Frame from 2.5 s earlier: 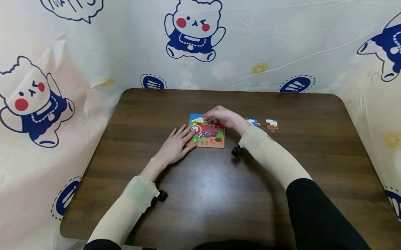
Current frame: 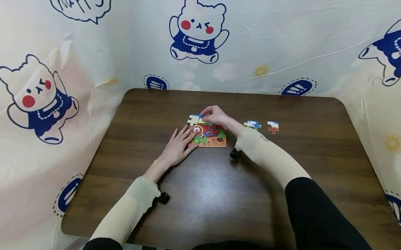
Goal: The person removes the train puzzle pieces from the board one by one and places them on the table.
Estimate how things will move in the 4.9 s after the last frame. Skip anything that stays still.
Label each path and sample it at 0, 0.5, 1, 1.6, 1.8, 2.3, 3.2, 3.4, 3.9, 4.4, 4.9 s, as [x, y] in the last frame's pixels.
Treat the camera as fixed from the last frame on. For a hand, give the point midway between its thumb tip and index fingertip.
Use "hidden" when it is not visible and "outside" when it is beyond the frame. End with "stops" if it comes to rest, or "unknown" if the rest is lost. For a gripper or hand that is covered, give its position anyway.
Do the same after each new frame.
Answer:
blue sky corner puzzle piece: [195, 119] [194, 120] [193, 119] [194, 118] [194, 118] [200, 115] [207, 116] [213, 118] [229, 122] [233, 122] [234, 122]
right hand: [196, 118] [194, 116] [190, 115] [189, 116] [191, 115] [198, 111] [204, 111] [209, 112] [225, 115] [230, 118] [231, 119]

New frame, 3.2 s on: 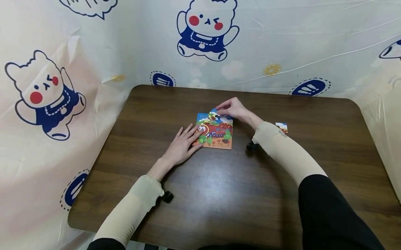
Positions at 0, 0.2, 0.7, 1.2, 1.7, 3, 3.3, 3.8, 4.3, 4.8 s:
blue sky corner puzzle piece: [214, 115] [219, 118] [236, 122] [241, 122] [241, 122] [240, 125] [240, 125] hidden hidden hidden
right hand: [211, 110] [216, 111] [232, 115] [237, 117] [238, 119] [239, 117] [233, 122] [223, 130] [224, 127] [222, 126]

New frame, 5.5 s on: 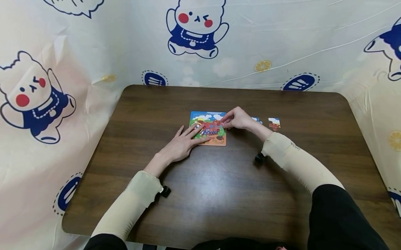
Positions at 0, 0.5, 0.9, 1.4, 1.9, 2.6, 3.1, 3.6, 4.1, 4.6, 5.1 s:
red and green edge puzzle piece: [220, 128] [220, 128] [220, 128] [220, 128] [220, 128] [220, 129] [219, 129] [219, 128] [234, 129] [258, 134] [275, 139]
right hand: [216, 124] [214, 124] [214, 123] [214, 123] [213, 122] [215, 124] [215, 124] [216, 124] [233, 123] [258, 129] [275, 135]

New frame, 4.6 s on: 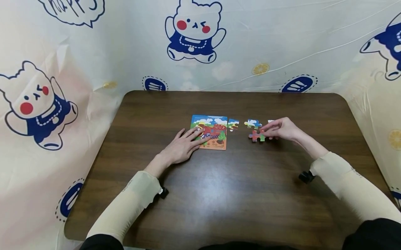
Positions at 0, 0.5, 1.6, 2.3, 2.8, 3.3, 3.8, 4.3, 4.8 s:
red and green edge puzzle piece: [258, 136] [275, 140] [277, 140] [277, 141] [277, 141] hidden hidden hidden hidden
right hand: [257, 131] [274, 136] [274, 138] [267, 131] [235, 124] [215, 124] [208, 126] [204, 127] [204, 127]

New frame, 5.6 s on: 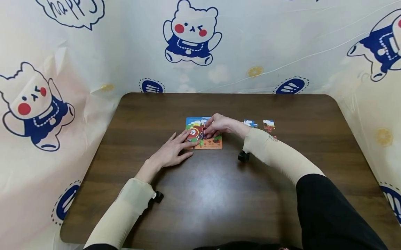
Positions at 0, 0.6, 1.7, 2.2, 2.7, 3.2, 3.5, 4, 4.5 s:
red center puzzle piece with train wheels: [204, 132] [204, 131] [226, 132] [247, 138] [249, 139] [250, 139] stops
right hand: [198, 130] [199, 128] [224, 128] [245, 135] [247, 137] [248, 137] [250, 138] stops

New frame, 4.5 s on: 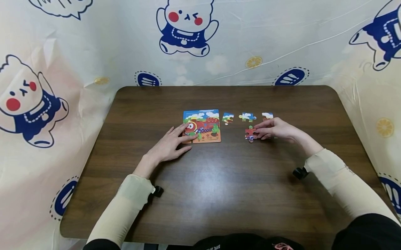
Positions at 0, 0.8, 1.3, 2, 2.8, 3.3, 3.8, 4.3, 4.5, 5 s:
train face puzzle piece: [190, 126] [190, 126] [190, 126] [190, 126] [190, 126] [190, 127] [190, 127] [192, 123] [198, 120] [221, 123]
right hand: [251, 130] [246, 127] [218, 118] [199, 120] [191, 123] [190, 123] [189, 124] [192, 121] [198, 117] [220, 120]

